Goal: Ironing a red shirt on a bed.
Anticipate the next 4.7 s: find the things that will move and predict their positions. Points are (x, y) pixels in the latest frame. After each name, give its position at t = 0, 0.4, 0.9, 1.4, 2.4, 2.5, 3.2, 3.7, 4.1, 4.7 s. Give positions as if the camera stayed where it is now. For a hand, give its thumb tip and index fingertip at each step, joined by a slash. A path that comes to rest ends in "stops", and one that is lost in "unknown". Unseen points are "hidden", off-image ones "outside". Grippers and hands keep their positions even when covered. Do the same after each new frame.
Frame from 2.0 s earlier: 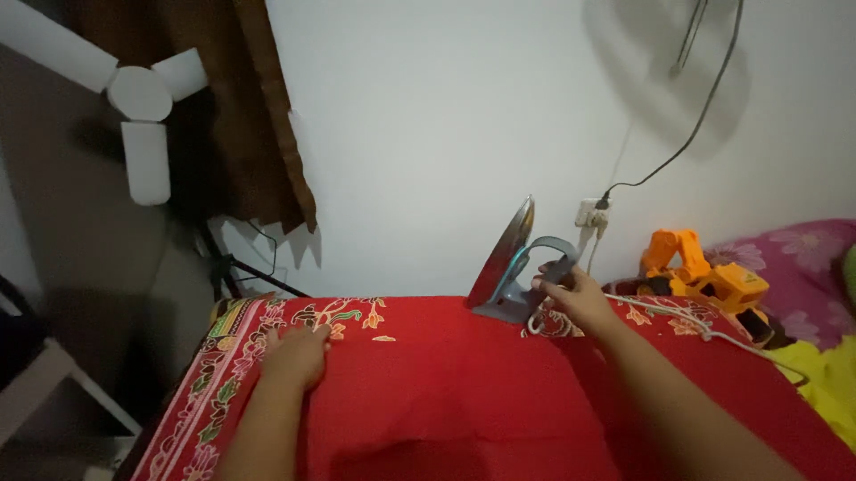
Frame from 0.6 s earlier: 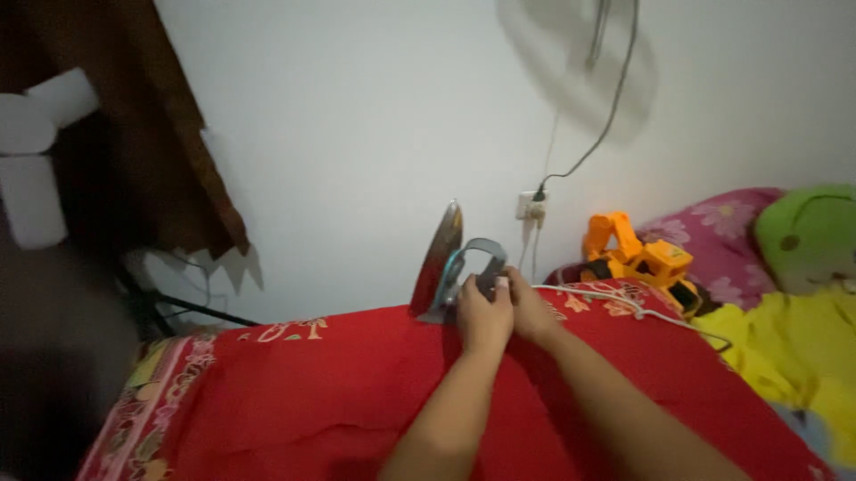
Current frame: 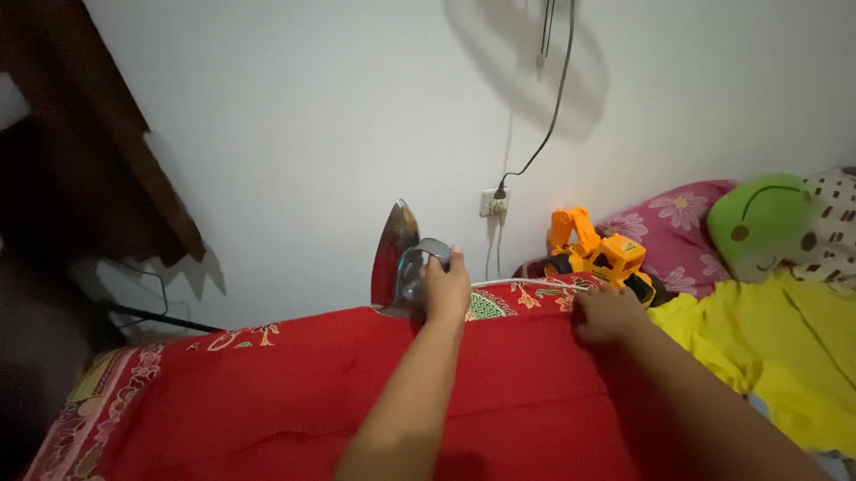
grey and teal clothes iron: (408, 267) (406, 252) (417, 234) (441, 297) (465, 368) stops
red shirt: (388, 408) (396, 401) (403, 393) (409, 411) (400, 435) (400, 436) (392, 433) (397, 409) (389, 398) (388, 389)
left hand: (457, 247)/(447, 256) (461, 237)/(451, 243) (474, 231)/(463, 235) (505, 265)/(486, 265) (546, 377)/(511, 357) (538, 382)/(499, 369) (233, 390)/(221, 366) (211, 368)/(217, 345) (206, 341)/(203, 338) (213, 342)/(212, 332)
right hand: (575, 324)/(579, 305) (568, 283)/(571, 267) (526, 278)/(539, 254) (534, 309)/(538, 297) (592, 332)/(612, 327) (593, 332)/(614, 325) (609, 311)/(618, 306) (576, 282)/(578, 280) (565, 275)/(568, 269) (559, 279)/(565, 271)

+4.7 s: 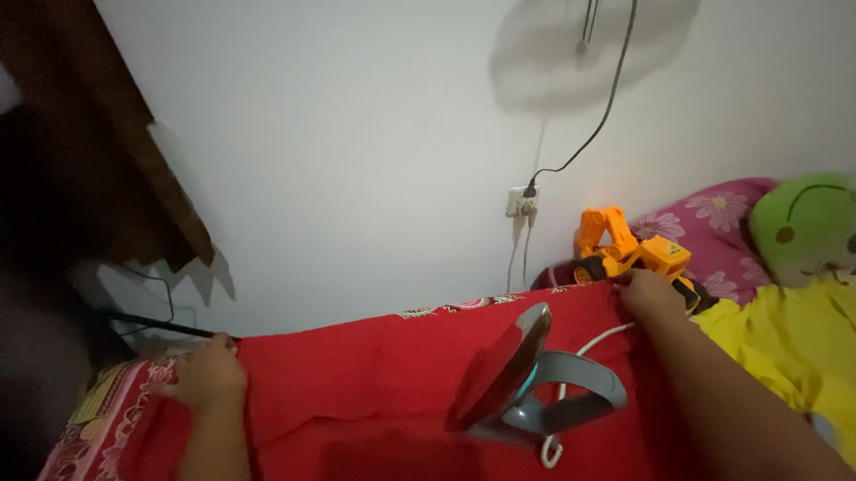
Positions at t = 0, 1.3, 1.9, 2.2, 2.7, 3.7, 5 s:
red shirt: (435, 418) (426, 447) (418, 439) (418, 442) (418, 439) (415, 438) (446, 466)
left hand: (230, 352)/(228, 341) outside (713, 434)/(656, 390) (695, 413)/(651, 385) (684, 404)/(635, 373) (693, 403)/(640, 372) (711, 425)/(670, 369)
right hand: (615, 287)/(620, 279) (679, 341)/(681, 348) (661, 349)/(656, 329) (651, 344)/(649, 333) (656, 358)/(655, 354) (668, 341)/(657, 326) (641, 369)/(638, 351)

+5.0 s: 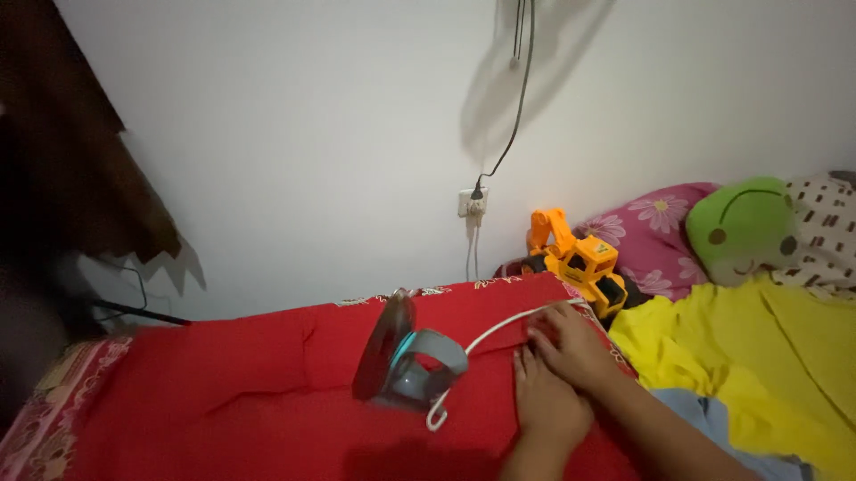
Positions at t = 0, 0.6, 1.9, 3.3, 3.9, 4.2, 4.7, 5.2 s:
red shirt: (358, 414) (363, 416) (373, 430) (373, 430) (373, 416) (362, 418) (362, 411) (361, 405)
left hand: (583, 380)/(555, 335) outside (273, 461)/(216, 466) outside (567, 464)/(551, 414) (580, 447)/(559, 396) (584, 457)/(552, 396) (578, 413)/(523, 357)
right hand: (531, 335)/(533, 321) (589, 385)/(612, 395) (504, 370)/(502, 351) (570, 390)/(629, 399) (614, 342)/(599, 350) (589, 343)/(579, 342) (589, 335)/(588, 330) (581, 337)/(586, 330)

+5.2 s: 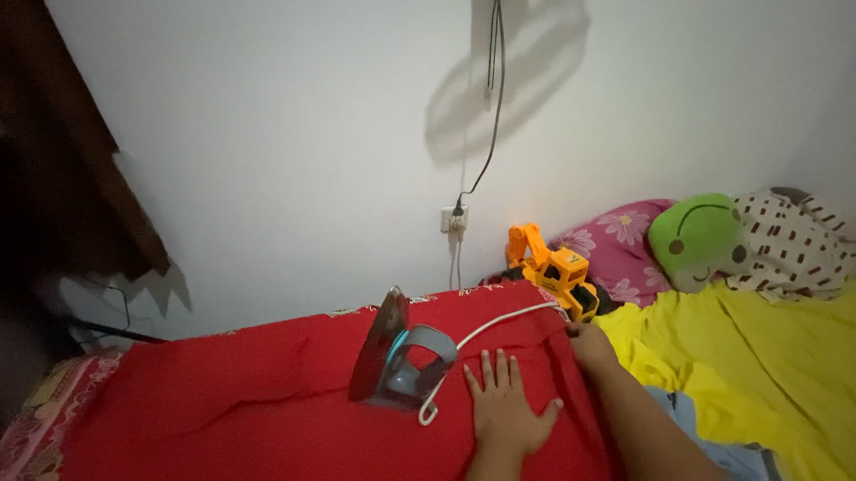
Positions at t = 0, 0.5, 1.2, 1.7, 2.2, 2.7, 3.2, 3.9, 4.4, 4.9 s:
grey and teal clothes iron: (399, 358) (399, 358) (399, 358) (399, 358) (397, 367) outside outside (204, 472) (145, 473) outside
left hand: (558, 403)/(507, 355) (560, 393)/(509, 345) (537, 395)/(520, 351) (603, 462)/(577, 402) (328, 468)/outside (237, 462)/(190, 430) (134, 457)/(59, 460) (64, 468)/(59, 470) (63, 462)/(63, 470) (48, 475)/outside
right hand: (559, 337)/(563, 331) (563, 332)/(561, 323) (521, 379)/(526, 353) (523, 389)/(524, 352) (438, 373)/(446, 329) (272, 422)/(305, 381) (210, 447)/(283, 417) (203, 413)/(272, 404) (131, 427)/(201, 403) (40, 461)/(121, 422)

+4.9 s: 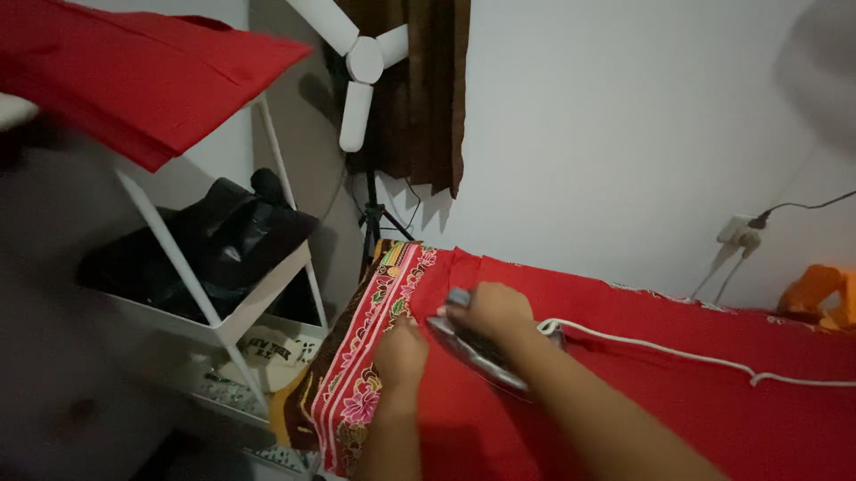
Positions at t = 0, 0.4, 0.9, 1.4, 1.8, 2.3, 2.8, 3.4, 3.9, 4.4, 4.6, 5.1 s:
grey and teal clothes iron: (487, 347) (476, 354) (463, 389) (476, 425) (468, 389) (535, 380) (559, 375) (647, 427) (575, 303) (576, 318) (572, 318) (557, 284)
left hand: (414, 323)/(408, 328) (412, 357)/(401, 372) (397, 413)/(383, 394) (349, 362)/(342, 365) (385, 333)/(376, 337) (417, 334)/(402, 328) (454, 346)/(434, 316) (457, 346)/(435, 320) (466, 330)/(465, 320) (466, 324)/(464, 319) (479, 321)/(467, 322) (471, 322)/(462, 325)
right hand: (442, 315)/(479, 311) (429, 325)/(465, 316) (415, 378)/(447, 359) (418, 411)/(463, 394) (412, 348)/(451, 346) (485, 342)/(528, 344) (510, 327)/(549, 342) (589, 382)/(640, 392) (541, 268)/(571, 271) (540, 317)/(560, 302) (534, 315)/(555, 300) (515, 256)/(545, 259)

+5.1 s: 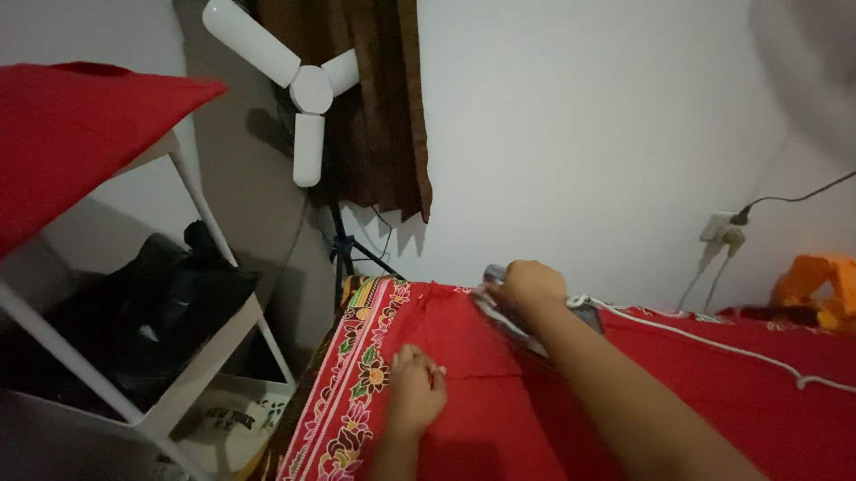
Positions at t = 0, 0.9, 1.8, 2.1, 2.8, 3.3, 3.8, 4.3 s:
grey and teal clothes iron: (528, 319) (538, 376) (695, 382) (673, 469) outside outside outside outside
left hand: (440, 369)/(431, 374) (408, 343)/(406, 346) (488, 358)/(466, 328) (463, 368)/(443, 337) (591, 408)/(565, 364) (621, 428)/(604, 382) (629, 433)/(621, 389) (599, 419)/(572, 374)
right hand: (480, 291)/(514, 289) (493, 359)/(520, 345) (654, 327)/(688, 344) (625, 421)/(652, 416) (669, 403)/(705, 419) outside (794, 442)/(834, 462) outside

